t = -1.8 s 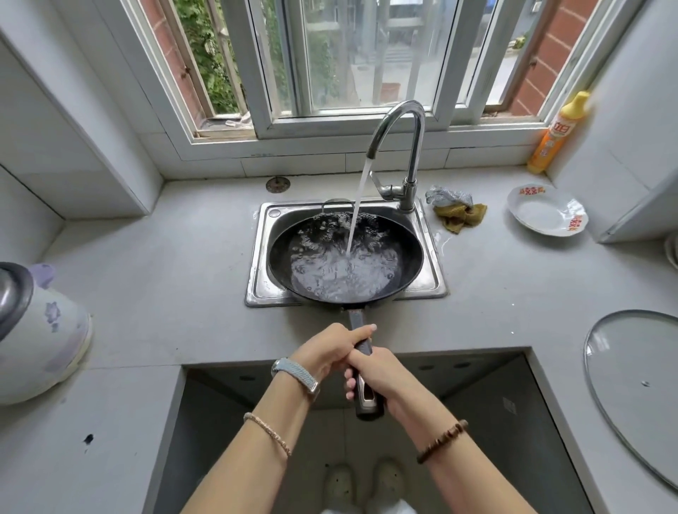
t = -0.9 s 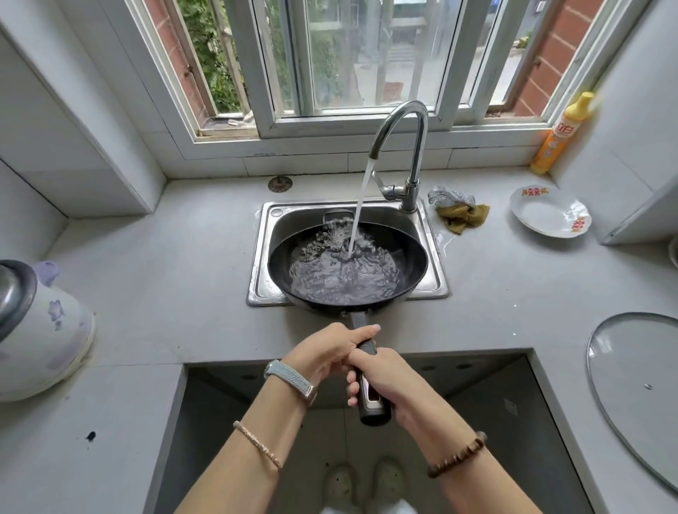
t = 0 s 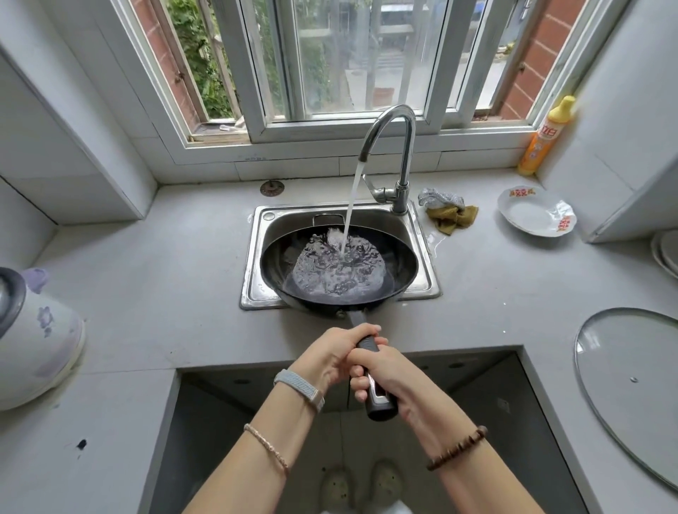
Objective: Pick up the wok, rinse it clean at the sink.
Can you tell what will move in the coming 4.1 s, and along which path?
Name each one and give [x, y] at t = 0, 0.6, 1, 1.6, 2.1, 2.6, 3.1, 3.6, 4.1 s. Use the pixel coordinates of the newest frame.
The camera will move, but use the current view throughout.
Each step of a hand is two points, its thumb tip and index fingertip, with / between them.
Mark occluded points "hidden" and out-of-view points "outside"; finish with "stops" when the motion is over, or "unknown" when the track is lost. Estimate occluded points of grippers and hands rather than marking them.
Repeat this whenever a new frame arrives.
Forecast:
black wok with long handle: [339, 268] [305, 240] [285, 223] [271, 187] [312, 217] [348, 233] [342, 236] [334, 238] [336, 237]
left hand: [380, 330]/[382, 347] [342, 318]/[344, 334] [322, 306]/[313, 323] [300, 299]/[285, 314] [345, 304]/[333, 326] [374, 307]/[371, 321] [365, 310]/[359, 320] [341, 306]/[348, 320] [352, 309]/[354, 321]
right hand: [346, 364]/[352, 358] [315, 340]/[338, 336] [302, 318]/[322, 335] [288, 311]/[317, 341] [319, 334]/[338, 334] [349, 338]/[349, 324] [337, 339]/[335, 323] [318, 340]/[314, 335] [331, 341]/[326, 333]

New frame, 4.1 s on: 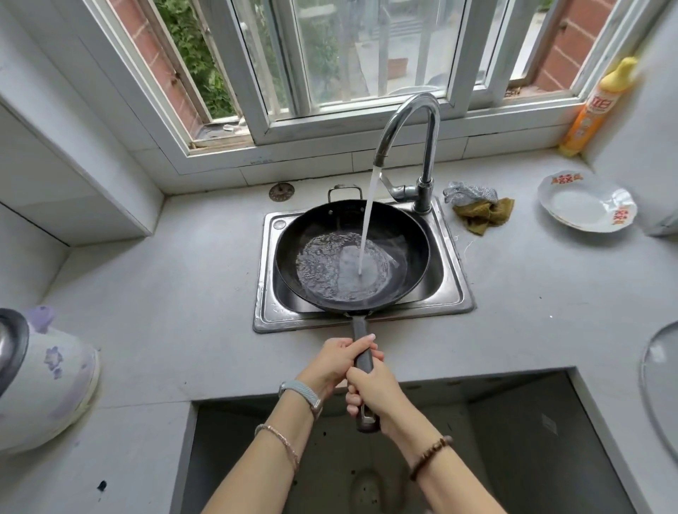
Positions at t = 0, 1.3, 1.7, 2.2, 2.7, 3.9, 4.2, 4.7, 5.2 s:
black wok with long handle: [353, 256] [356, 254] [350, 255] [354, 256] [349, 256] [350, 254] [353, 255] [354, 254] [318, 254]
left hand: [374, 338]/[377, 350] [391, 336]/[392, 354] [364, 336]/[375, 351] [384, 337]/[385, 351] [364, 336]/[375, 349] [372, 336]/[379, 348] [384, 337]/[387, 352] [382, 337]/[382, 353] [347, 344]/[343, 363]
right hand: [353, 378]/[346, 370] [369, 375]/[368, 363] [346, 377]/[340, 363] [363, 375]/[359, 363] [348, 375]/[343, 366] [356, 374]/[355, 366] [367, 367]/[365, 360] [363, 356]/[353, 366] [329, 377]/[322, 382]

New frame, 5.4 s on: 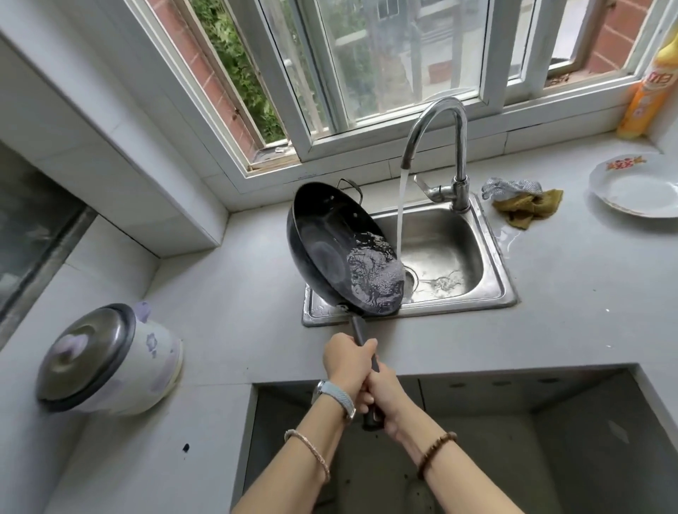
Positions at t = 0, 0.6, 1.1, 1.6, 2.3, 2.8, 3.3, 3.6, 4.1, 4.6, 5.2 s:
black wok with long handle: [344, 250] [341, 245] [344, 247] [348, 253] [361, 274] [347, 292] [372, 306] [394, 307] [405, 303] [368, 304] [429, 293]
left hand: [372, 339]/[368, 357] [366, 350]/[354, 356] [368, 356]/[355, 360] [374, 351]/[371, 364] [393, 353]/[389, 372] [391, 354]/[385, 375] [420, 350]/[418, 370] [446, 350]/[438, 377] [459, 347]/[455, 374] [425, 340]/[423, 366] [475, 345]/[473, 370]
right hand: [355, 365]/[352, 374] [347, 371]/[353, 388] [362, 390]/[368, 409] [347, 377]/[364, 399] [362, 394]/[373, 390] [365, 400]/[366, 387] [393, 399]/[394, 392] [414, 402]/[414, 397] [423, 399]/[427, 396] [398, 393]/[402, 387] [449, 397]/[445, 397]

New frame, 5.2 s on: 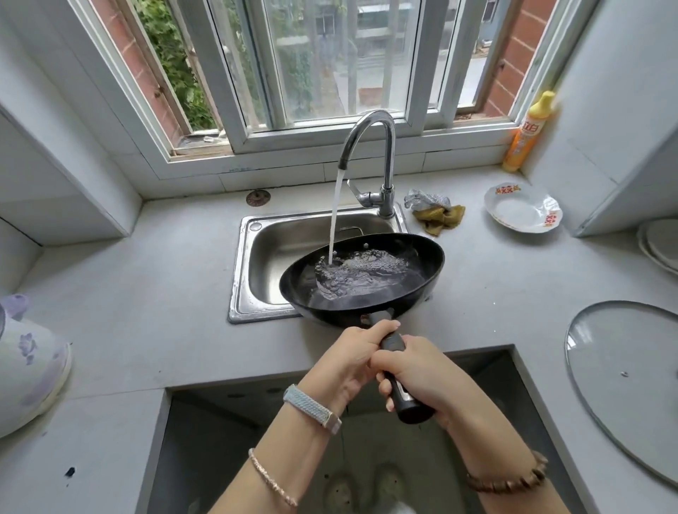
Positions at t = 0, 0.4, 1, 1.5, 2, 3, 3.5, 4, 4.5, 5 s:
black wok with long handle: [362, 278] [383, 267] [387, 269] [390, 275] [373, 276] [284, 234] [254, 199] [250, 169] [248, 144] [244, 149]
left hand: [399, 325]/[397, 347] [415, 331]/[423, 346] [413, 360]/[407, 367] [400, 383]/[394, 388] [386, 374]/[374, 392] [315, 334]/[317, 346] [299, 316]/[290, 324] [285, 302]/[267, 301] [289, 293]/[270, 291] [293, 291]/[283, 294]
right hand: [377, 369]/[374, 368] [388, 361]/[390, 355] [386, 395]/[387, 392] [366, 418]/[361, 398] [354, 416]/[348, 394] [287, 363]/[305, 354] [278, 341]/[300, 344] [281, 333]/[297, 342] [284, 326]/[302, 341] [270, 338]/[302, 341]

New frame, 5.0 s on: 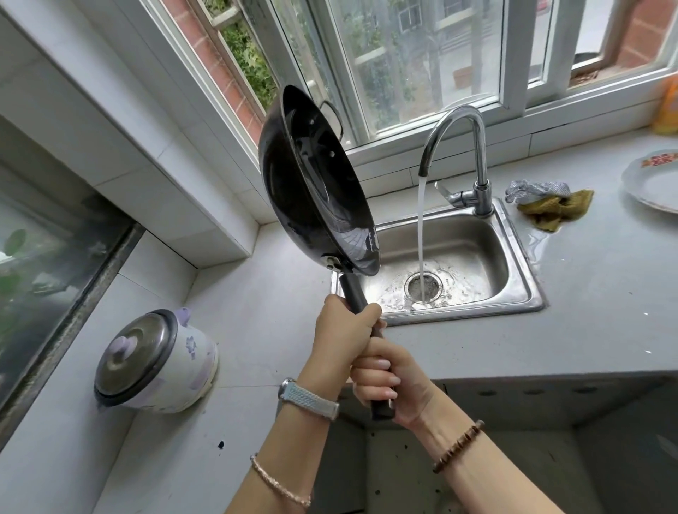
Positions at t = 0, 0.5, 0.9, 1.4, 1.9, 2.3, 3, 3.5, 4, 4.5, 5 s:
black wok with long handle: [319, 184] [335, 222] [352, 262] [391, 280] [421, 271] [423, 275] [422, 275] [417, 284] [417, 300] [413, 299] [410, 279]
left hand: [374, 308]/[366, 311] [399, 303]/[391, 315] [381, 324]/[376, 336] [410, 345]/[411, 360] [445, 333]/[437, 348] [444, 336]/[434, 346] [448, 330]/[442, 347] [442, 338]/[441, 354] [449, 370]/[451, 375] [458, 378]/[461, 394] [461, 340]/[463, 359]
right hand: [349, 357]/[379, 361] [362, 354]/[373, 353] [341, 375]/[352, 380] [376, 386]/[400, 393] [409, 362]/[433, 371] unknown

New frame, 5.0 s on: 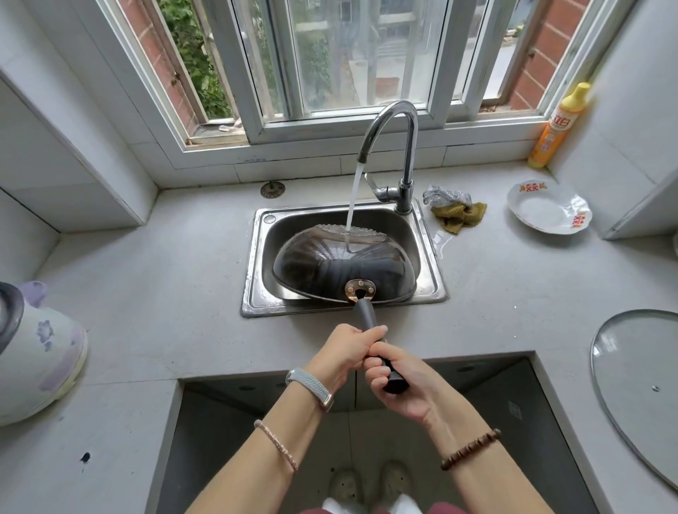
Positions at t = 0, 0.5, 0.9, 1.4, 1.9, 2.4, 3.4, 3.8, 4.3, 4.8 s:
black wok with long handle: [344, 264] [355, 226] [361, 212] [367, 205] [368, 203] [365, 204] [341, 212] [330, 232] [326, 223] [335, 199]
left hand: [385, 326]/[385, 345] [407, 270]/[398, 284] [429, 247]/[420, 266] [440, 239]/[431, 254] [442, 236]/[434, 250] [427, 234]/[421, 250] [388, 243]/[386, 249] [361, 264]/[358, 271] [343, 246]/[340, 260] [331, 220]/[341, 220]
right hand: [362, 347]/[367, 351] [397, 277]/[396, 276] unknown

